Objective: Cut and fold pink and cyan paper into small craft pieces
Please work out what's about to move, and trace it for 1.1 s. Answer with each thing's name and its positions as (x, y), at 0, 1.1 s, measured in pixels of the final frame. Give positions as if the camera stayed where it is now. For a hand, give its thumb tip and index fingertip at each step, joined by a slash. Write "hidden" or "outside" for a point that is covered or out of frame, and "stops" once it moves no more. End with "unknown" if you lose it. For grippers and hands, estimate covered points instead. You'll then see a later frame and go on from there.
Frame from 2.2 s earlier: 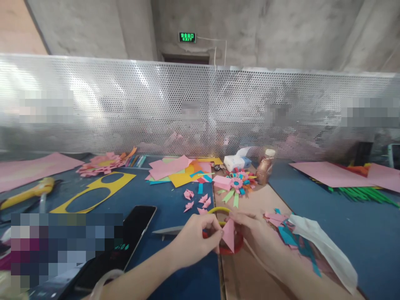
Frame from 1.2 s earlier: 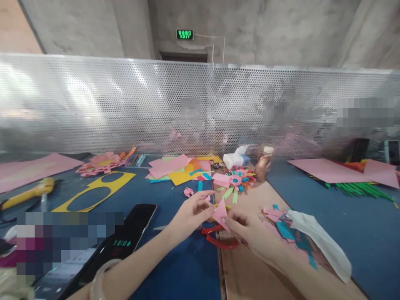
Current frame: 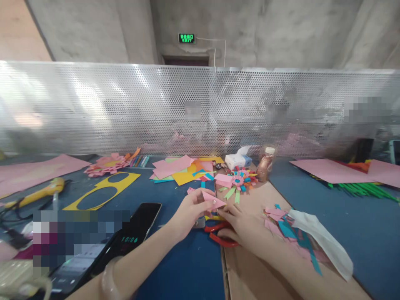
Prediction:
small pink paper square: (212, 201) (200, 194)
red and yellow scissors: (210, 226) (232, 201)
left hand: (215, 202)/(213, 198) (203, 185)/(201, 190)
right hand: (219, 231)/(217, 217) (235, 207)/(231, 208)

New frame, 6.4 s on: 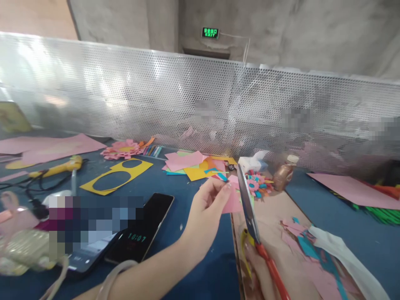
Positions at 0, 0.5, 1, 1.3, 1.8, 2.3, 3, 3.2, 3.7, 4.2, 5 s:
small pink paper square: (232, 197) (230, 201) (240, 193) (247, 195) (254, 214) (251, 229) (251, 229) (252, 230) (254, 232) (245, 216) (243, 218)
red and yellow scissors: hidden (254, 226) (253, 219) (238, 234) (238, 237) (244, 244) stops
left hand: (229, 186)/(228, 198) (231, 187)/(229, 192) (242, 198)/(240, 178) (247, 205)/(242, 180) (249, 215)/(258, 206) (252, 228)/(261, 228) (246, 218)/(245, 226) (249, 226)/(246, 224) (249, 233)/(246, 225) (237, 208)/(236, 204) (243, 220)/(245, 214)

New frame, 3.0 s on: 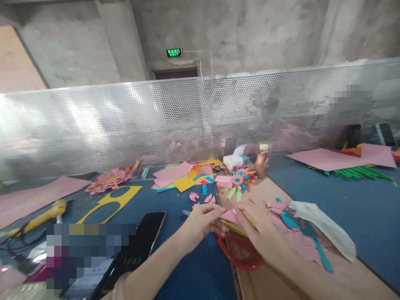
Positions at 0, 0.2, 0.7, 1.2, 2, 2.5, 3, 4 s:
small pink paper square: (230, 217) (230, 217) (232, 218) (226, 207) (224, 210) stops
left hand: (224, 209)/(226, 215) (227, 214)/(226, 214) (227, 220)/(227, 215) (216, 202)/(217, 199) (223, 211)/(226, 206) (224, 208)/(228, 206) (230, 212)/(228, 209) (229, 214)/(229, 206)
right hand: (243, 213)/(238, 219) (243, 213)/(237, 218) (241, 220)/(234, 218) (233, 214)/(229, 199) (230, 211)/(226, 216) (232, 217)/(225, 216) (232, 210)/(227, 212) (232, 205)/(231, 210)

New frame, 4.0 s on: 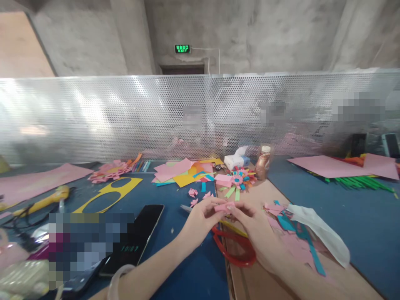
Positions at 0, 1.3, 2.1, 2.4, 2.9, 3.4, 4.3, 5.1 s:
right hand: (231, 203)/(229, 208) (230, 204)/(229, 208) (229, 205)/(228, 208) (229, 204)/(227, 206) (229, 205)/(228, 208) (231, 205)/(228, 207) (228, 210)/(227, 217) (231, 217)/(240, 231)

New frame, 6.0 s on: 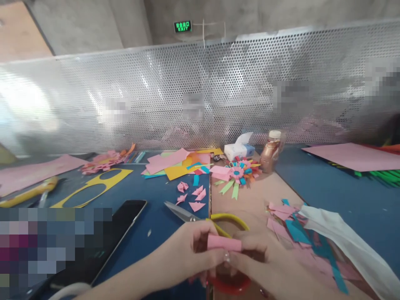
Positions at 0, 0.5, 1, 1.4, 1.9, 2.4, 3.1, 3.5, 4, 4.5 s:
small pink paper square: (224, 243) (225, 245) (227, 249) (229, 265) (225, 256) (226, 246) (224, 249) (224, 244) (226, 249) (228, 244)
left hand: (225, 251)/(222, 249) (227, 249)/(224, 271) (224, 248)/(228, 267) (220, 263)/(223, 270) (238, 281)/(228, 247) (225, 241)/(227, 239) (224, 242)/(227, 240) (234, 278)/(234, 233) (231, 269)/(223, 261) (226, 257)/(230, 256)
right hand: (230, 254)/(224, 278) (228, 252)/(236, 283) (232, 241)/(236, 268) (230, 252)/(240, 278) (231, 268)/(234, 279) (232, 244)/(233, 250) (238, 258)/(224, 255) (233, 247)/(229, 254) (232, 255)/(231, 255) (234, 248)/(234, 254)

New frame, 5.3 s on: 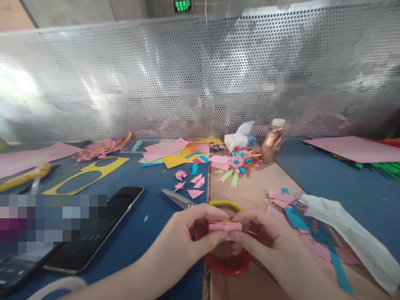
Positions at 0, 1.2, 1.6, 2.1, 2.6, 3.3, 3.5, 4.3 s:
right hand: (232, 229)/(234, 228) (232, 231)/(240, 236) (232, 226)/(234, 229) (231, 226)/(235, 226) (231, 226)/(235, 221) (230, 227)/(231, 227) (231, 226)/(231, 228) (232, 226)/(231, 223)

